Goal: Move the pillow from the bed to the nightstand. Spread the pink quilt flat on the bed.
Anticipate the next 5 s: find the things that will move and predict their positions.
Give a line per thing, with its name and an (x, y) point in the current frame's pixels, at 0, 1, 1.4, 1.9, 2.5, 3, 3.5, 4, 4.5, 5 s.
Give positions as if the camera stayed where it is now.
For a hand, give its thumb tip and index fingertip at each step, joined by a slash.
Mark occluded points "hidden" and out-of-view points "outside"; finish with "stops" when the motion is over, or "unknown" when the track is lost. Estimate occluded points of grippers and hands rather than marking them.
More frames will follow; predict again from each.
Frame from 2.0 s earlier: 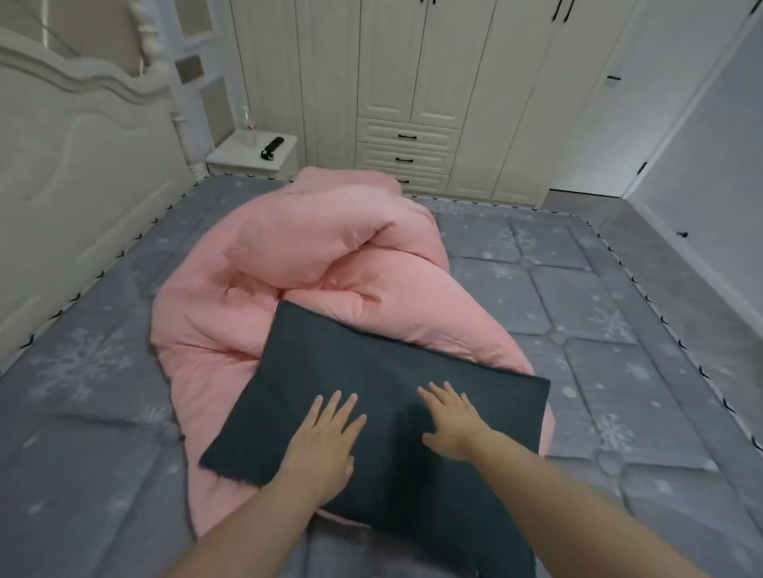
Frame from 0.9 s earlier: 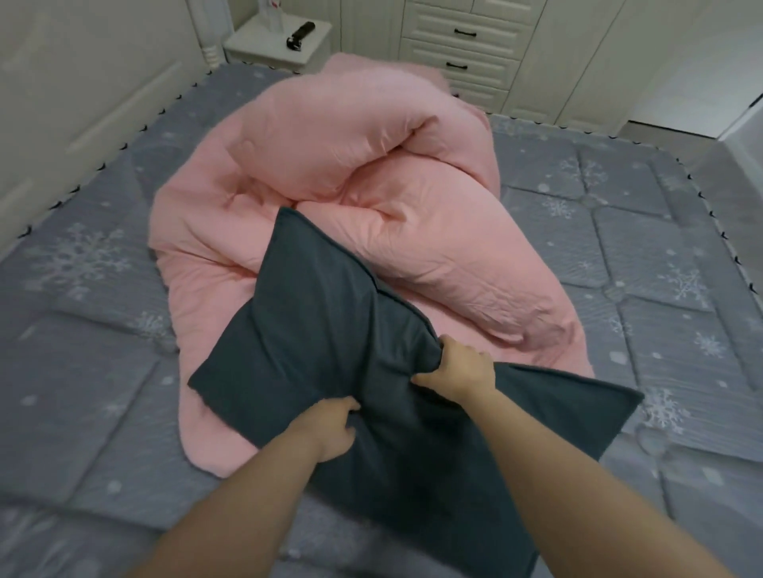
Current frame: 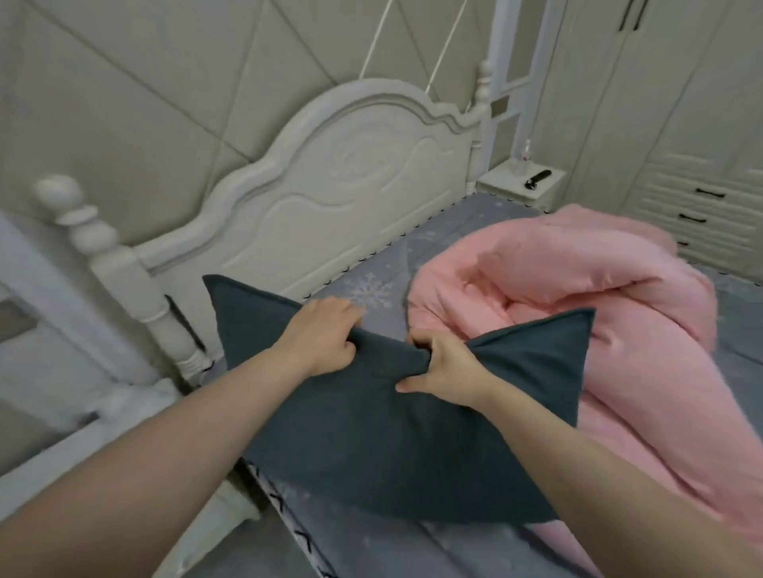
dark green pillow: (393, 417) outside outside (3, 471) (39, 474) (145, 368) stops
left hand: (345, 339)/(349, 330) outside outside outside outside (16, 436)/(35, 401) (61, 389)/(81, 360) (155, 365)/(179, 339) (250, 394)/(274, 369) (293, 412)/(319, 391)
right hand: (399, 389)/(415, 366) outside outside/(1, 405) outside/(21, 390) (29, 386)/(47, 382) (88, 393)/(70, 367) (113, 372)/(101, 344) (200, 380)/(212, 344) (306, 424)/(324, 380) (346, 441)/(371, 401)

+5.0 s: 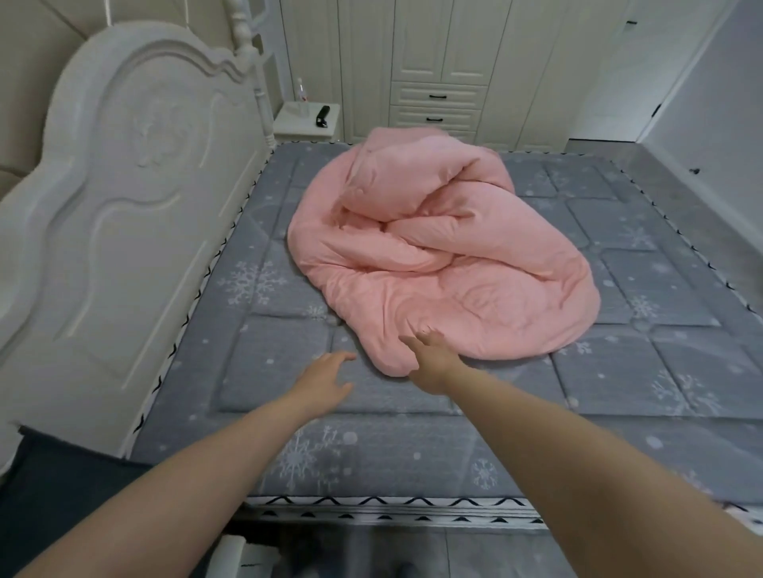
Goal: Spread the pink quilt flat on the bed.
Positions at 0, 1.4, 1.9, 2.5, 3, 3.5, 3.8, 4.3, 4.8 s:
pink quilt: (435, 244) (435, 244) (420, 258) (413, 246) (396, 242) (392, 249) (384, 251) (358, 262) (326, 282)
left hand: (349, 387)/(350, 359) (355, 360)/(358, 355) (366, 356)/(364, 359) (324, 280)/(331, 290) (253, 270)/(257, 284) (218, 279)/(245, 307) (215, 329)/(222, 327) (144, 368)/(156, 362) (83, 394)/(87, 383)
right hand: (412, 371)/(403, 333) (387, 364)/(416, 349) (391, 357)/(391, 362) (343, 278)/(341, 288) (257, 339)/(300, 313) (232, 285)/(243, 306) (207, 316)/(215, 336) (145, 349)/(154, 366) (89, 384)/(92, 397)

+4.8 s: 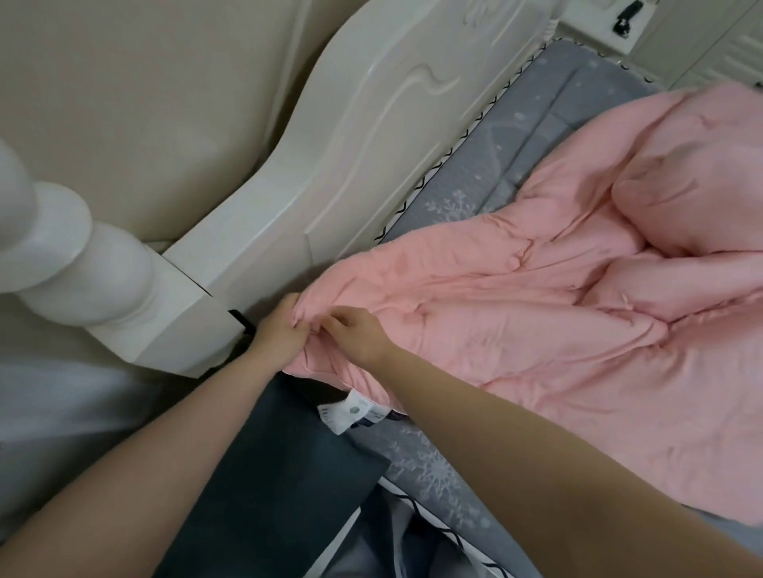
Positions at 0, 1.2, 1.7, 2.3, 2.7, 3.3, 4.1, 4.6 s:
pink quilt: (584, 304) (602, 316) (602, 316) (602, 316) (595, 345) (642, 359) (698, 408) (711, 409)
left hand: (305, 319)/(308, 301) (475, 396)/(480, 380) (569, 477)/(564, 455) (596, 484)/(605, 443) (584, 484)/(587, 432) (637, 523)/(650, 503) outside outside
right hand: (322, 322)/(317, 336) (561, 469)/(554, 457) (683, 555)/(670, 530) (676, 517)/(680, 515) (667, 461)/(650, 466) outside outside outside

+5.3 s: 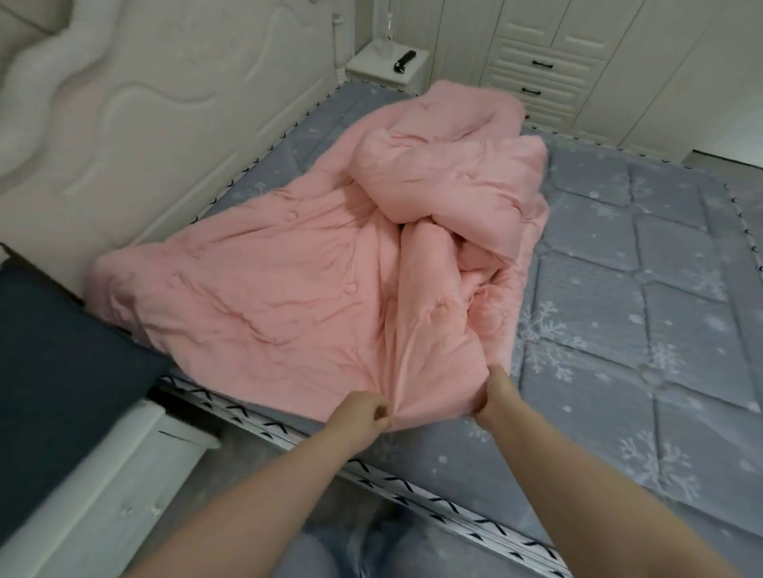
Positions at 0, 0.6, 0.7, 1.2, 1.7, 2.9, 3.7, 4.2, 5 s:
pink quilt: (370, 256) (345, 316) (339, 327) (371, 331) (462, 312) (485, 313) (543, 352) (610, 406) outside
left hand: (391, 421)/(382, 422) (363, 491)/(356, 496) (361, 501)/(354, 509) (470, 456)/(468, 450) (504, 430)/(491, 415) (597, 433)/(563, 395) (701, 493)/(692, 495) outside/(727, 546) outside
right hand: (483, 359)/(471, 369) (487, 443)/(484, 436) (498, 461)/(488, 450) (486, 482)/(481, 484) (498, 492)/(488, 491) (595, 504)/(591, 476) (669, 440)/(652, 446) outside/(739, 452) outside

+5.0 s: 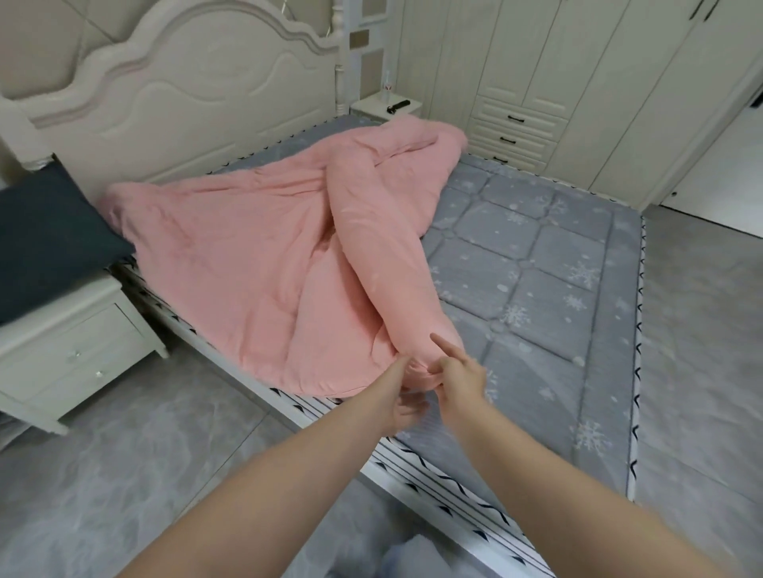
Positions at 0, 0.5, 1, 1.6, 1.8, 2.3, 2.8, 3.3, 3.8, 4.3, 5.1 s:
pink quilt: (316, 244) (341, 244) (345, 250) (369, 271) (362, 266) (350, 271) (366, 285) (359, 279) (355, 284) (390, 300) (398, 294)
left hand: (419, 351)/(428, 383) (438, 368)/(427, 355) (426, 393)/(419, 388) (530, 401)/(534, 412) (516, 415)/(505, 415) (484, 437)/(473, 434) (554, 435)/(556, 454) (542, 467)/(523, 462) (539, 475)/(537, 478) (654, 505)/(653, 525) (687, 489)/(686, 502)
right hand: (430, 377)/(428, 337) (480, 366)/(483, 356) (474, 358)/(474, 352) (546, 421)/(550, 389) (555, 428)/(547, 419) (508, 406)/(504, 407) (564, 441)/(547, 449) (604, 480)/(583, 488) (607, 452)/(624, 438) (661, 538)/(712, 568) (711, 496)/(686, 476)

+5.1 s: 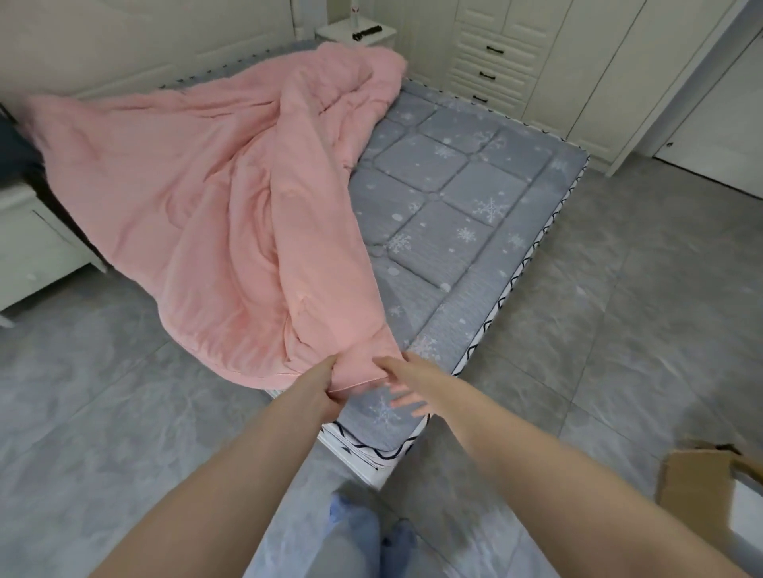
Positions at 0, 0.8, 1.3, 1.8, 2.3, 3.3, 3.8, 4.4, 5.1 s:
pink quilt: (244, 203) (264, 194) (318, 200) (362, 225) (380, 243) (279, 223) stops
left hand: (354, 353)/(347, 362) (360, 341)/(356, 355) (386, 347)/(367, 372) (413, 409)/(390, 418) (404, 454)/(378, 458) (522, 276)/(521, 270) (525, 233)/(522, 231) (520, 170)/(519, 168) (503, 172)/(490, 177)
right hand: (372, 360)/(393, 355) (352, 262)/(351, 271) (422, 278)/(429, 286) (481, 336)/(481, 349) (498, 400)/(498, 404) (574, 251)/(571, 249) (567, 205)/(566, 203) (559, 150)/(560, 147) (522, 149)/(515, 146)

